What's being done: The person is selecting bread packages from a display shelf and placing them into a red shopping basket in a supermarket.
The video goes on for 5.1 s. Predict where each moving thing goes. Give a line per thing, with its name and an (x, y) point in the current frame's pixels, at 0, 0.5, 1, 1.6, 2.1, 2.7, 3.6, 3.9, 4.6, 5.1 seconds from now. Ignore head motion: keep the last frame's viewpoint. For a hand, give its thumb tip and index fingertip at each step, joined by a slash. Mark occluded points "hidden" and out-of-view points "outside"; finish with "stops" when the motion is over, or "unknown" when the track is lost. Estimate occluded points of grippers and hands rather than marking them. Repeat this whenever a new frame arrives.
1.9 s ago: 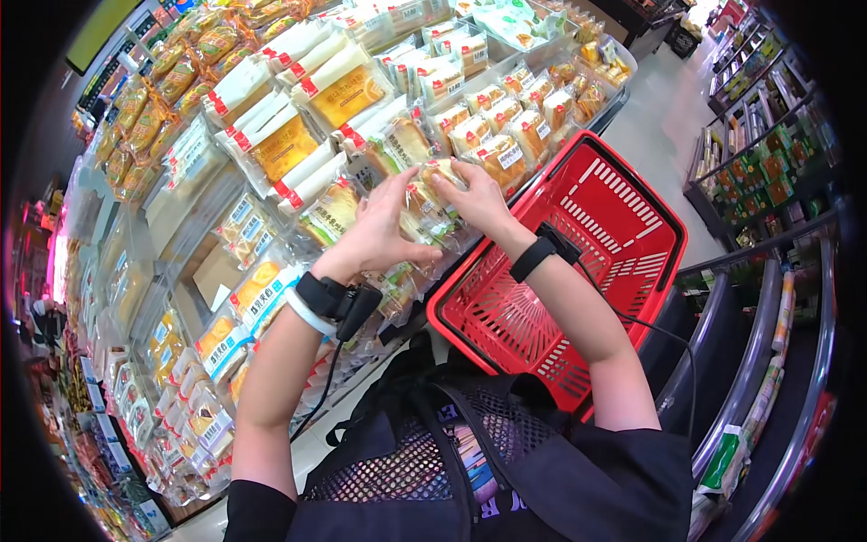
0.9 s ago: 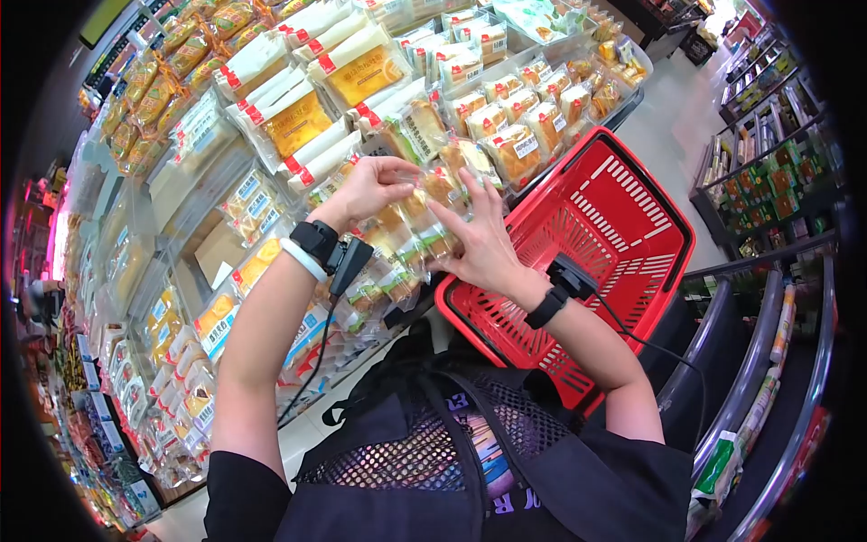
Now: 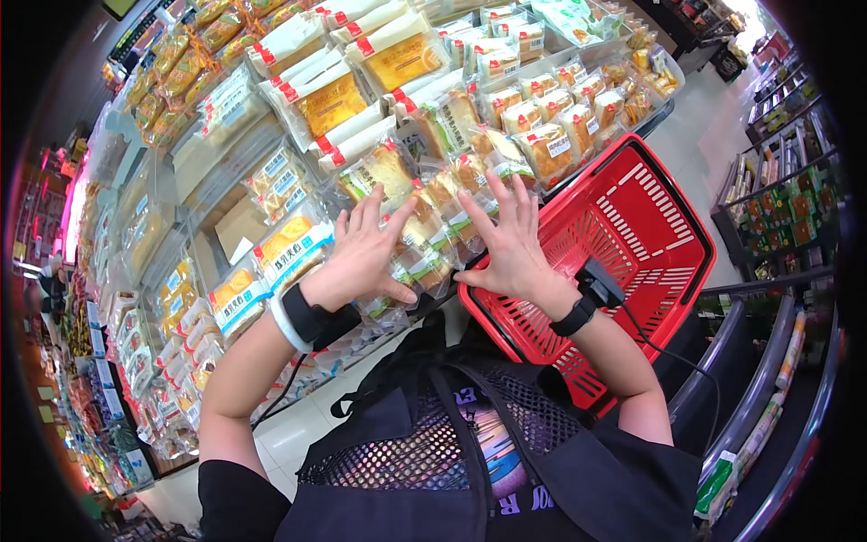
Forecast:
left hand: (408, 303)/(410, 199) (408, 258)/(419, 178) (365, 166)/(353, 142) (389, 210)/(381, 166) (368, 274)/(358, 194) (388, 295)/(382, 233) (358, 309)/(337, 300) (375, 339)/(366, 363) (378, 340)/(373, 348) (369, 329)/(362, 336)
right hand: (465, 275)/(463, 195) (436, 260)/(431, 200) (454, 282)/(460, 196) (510, 196)/(517, 168) (493, 221)/(517, 170) (486, 251)/(510, 199) (520, 280)/(536, 237) (504, 362)/(510, 310) (526, 350)/(527, 317) (523, 350)/(530, 321)

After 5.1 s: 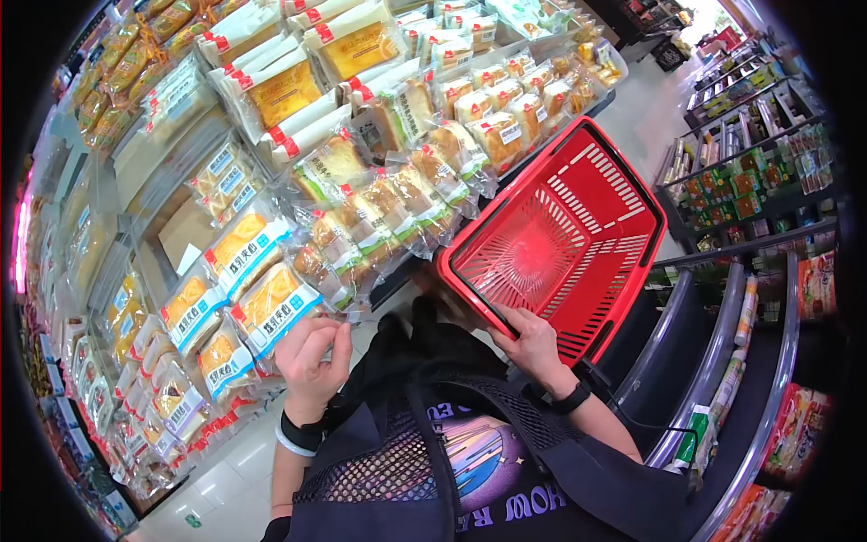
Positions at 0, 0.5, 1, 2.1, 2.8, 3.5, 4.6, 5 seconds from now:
white-topped yellow toast package: (282, 91) (282, 91) (282, 91) (282, 91) (281, 96) (439, 124) (513, 177) (515, 177)
red shopping basket: (553, 244) (558, 240) (562, 234) (584, 215) stops
left hand: (343, 326)/(337, 335) (367, 312)/(360, 321) (403, 272)/(399, 281) (348, 225)/(338, 225) (261, 118)/(245, 100) (417, 122)/(407, 113) (457, 128)/(471, 151) (457, 128)/(472, 149)
right hand: (493, 332)/(496, 303) (490, 333)/(499, 308) (496, 328)/(502, 301) (530, 287)/(533, 268) (540, 262)/(533, 236) (491, 116)/(473, 104) (565, 164)/(559, 164) (567, 164)/(561, 165)

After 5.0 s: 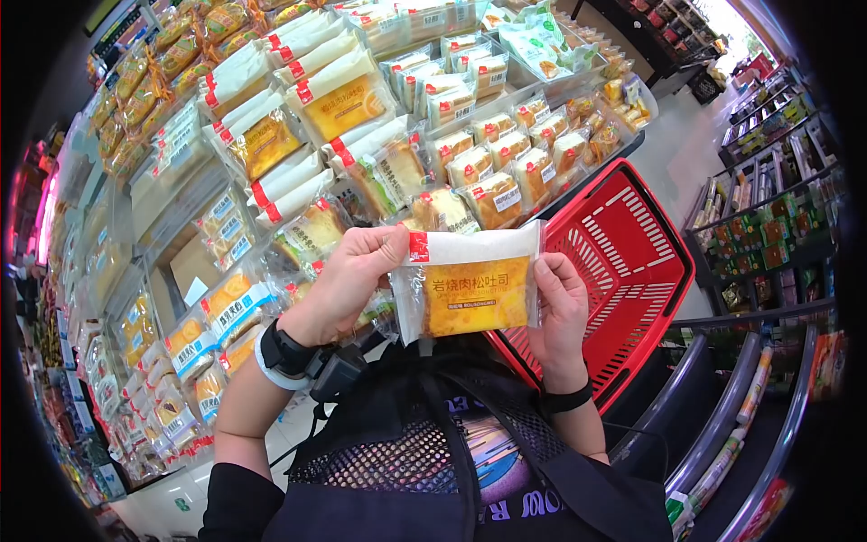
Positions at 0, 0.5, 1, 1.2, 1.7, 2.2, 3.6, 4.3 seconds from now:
white-topped yellow toast package: (469, 285) (492, 295) (551, 300) (524, 303) (514, 308) stops
left hand: (405, 230)/(429, 246) (445, 251)/(460, 261) (339, 292)/(336, 264) (291, 273)/(286, 248) (288, 226)/(288, 221) (282, 223)/(279, 219) (311, 345)/(317, 265) (325, 378)/(298, 279)
right hand: (543, 262)/(536, 263) (521, 273)/(525, 249) (560, 277)/(559, 269) (529, 284)/(527, 277) (535, 264)/(543, 258) (452, 306)/(442, 236) (434, 292)/(408, 238) (435, 277)/(401, 242)

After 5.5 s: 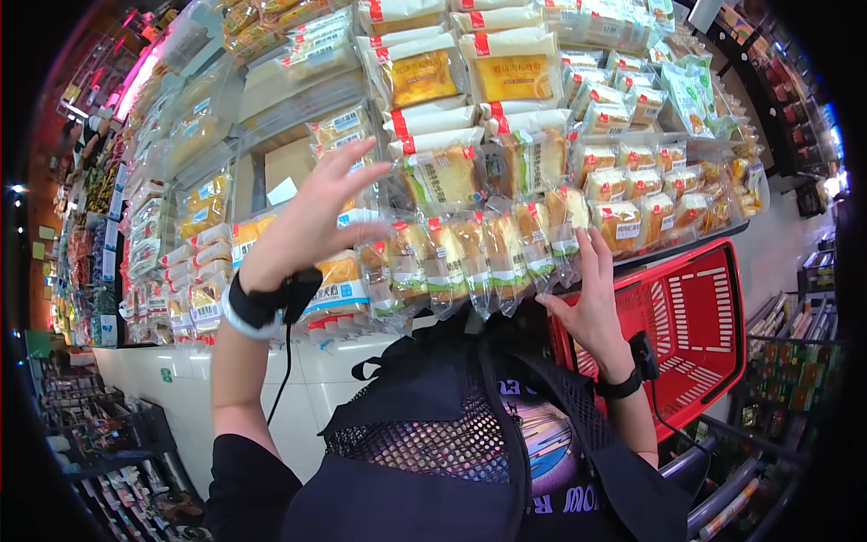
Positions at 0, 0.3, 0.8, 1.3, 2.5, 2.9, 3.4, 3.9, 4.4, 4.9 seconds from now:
white-topped yellow toast package: (419, 75) (416, 74) (410, 68) (558, 243) (654, 343) (585, 332) (583, 336) (594, 321) (593, 323) (602, 332)
left hand: (383, 230)/(391, 163) (375, 74)/(373, 54) (374, 54)/(366, 55) (530, 188)/(528, 180) (546, 259)/(552, 230) (507, 271)/(513, 242) (491, 277)/(499, 249) (496, 263)/(501, 236) (467, 67)/(448, 60) (482, 69)/(470, 69)
right hand: (547, 299)/(583, 230) (548, 308)/(585, 242) (571, 314)/(606, 268) (600, 246)/(598, 216) (659, 346)/(666, 329) (591, 328)/(609, 308) (590, 340)/(591, 320) (594, 331)/(601, 303) (606, 315)/(611, 299) (646, 302)/(657, 283)

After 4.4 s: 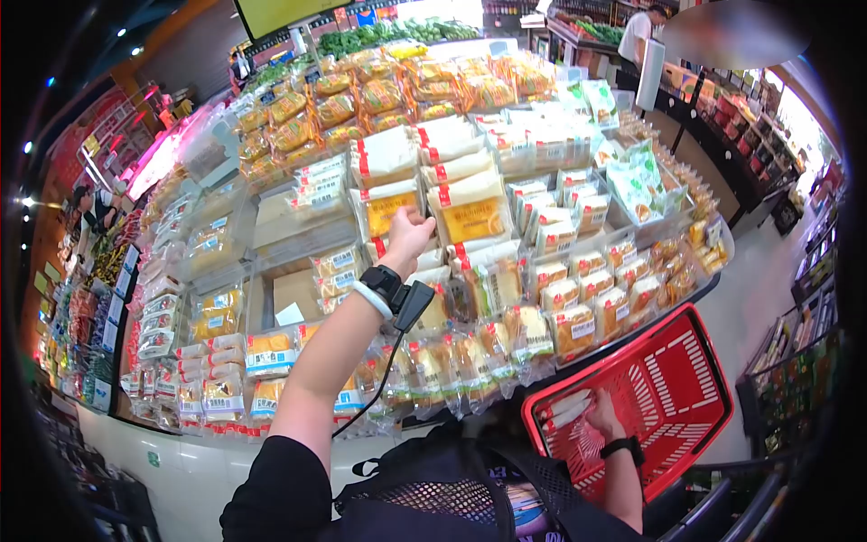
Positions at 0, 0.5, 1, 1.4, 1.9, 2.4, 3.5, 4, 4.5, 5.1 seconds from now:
tan-topped yellow toast package: (470, 214) (476, 213) (521, 273) (550, 336) (557, 349) (563, 359) (564, 362) (602, 402) (595, 421) (583, 421)
left hand: (434, 216)/(420, 209) (447, 215)/(438, 216) (474, 255)/(470, 258) (508, 306)/(508, 309) (514, 317)/(519, 319) (516, 322)/(522, 324) (541, 346)/(538, 344) (568, 417)/(577, 405) (516, 382)/(525, 362) (498, 363)/(506, 345)
right hand: (585, 405)/(587, 390) (614, 384)/(620, 365) (592, 343)/(593, 325) (603, 341)/(588, 328) (618, 355)/(600, 346) (622, 366)/(604, 362) (605, 376)/(605, 362) (621, 389)/(608, 380) (593, 406)/(601, 408) (571, 411)/(589, 410)

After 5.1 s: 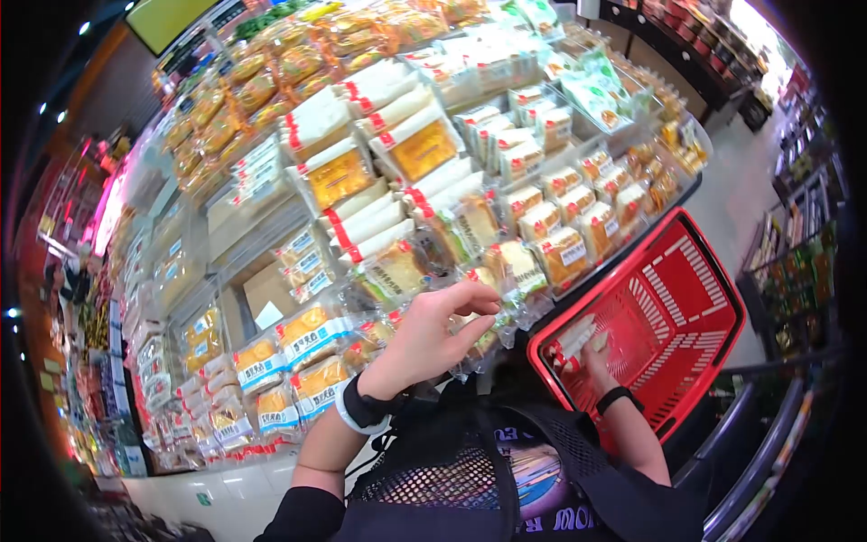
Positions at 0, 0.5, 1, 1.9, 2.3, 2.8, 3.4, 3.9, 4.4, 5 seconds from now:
white-topped yellow toast package: (336, 178) (336, 178) (333, 178) (580, 325) (596, 325) (600, 328) (601, 332) (593, 335) (622, 362) (597, 355)
left hand: (487, 318)/(492, 297) (409, 199)/(401, 175) (388, 146)/(384, 157) (544, 289)/(542, 288) (543, 286)/(543, 290) (549, 289)/(547, 291) (553, 292)/(552, 297) (568, 309)/(566, 308) (594, 399)/(602, 387) (547, 367)/(565, 327)
right hand: (580, 340)/(598, 335) (598, 312)/(630, 286) (570, 326)/(596, 291) (614, 337)/(602, 331) (639, 334)/(636, 338) (642, 341)/(641, 342) (640, 342)/(639, 342) (622, 341)/(612, 338) (625, 340)/(616, 332) (597, 341)/(619, 335)

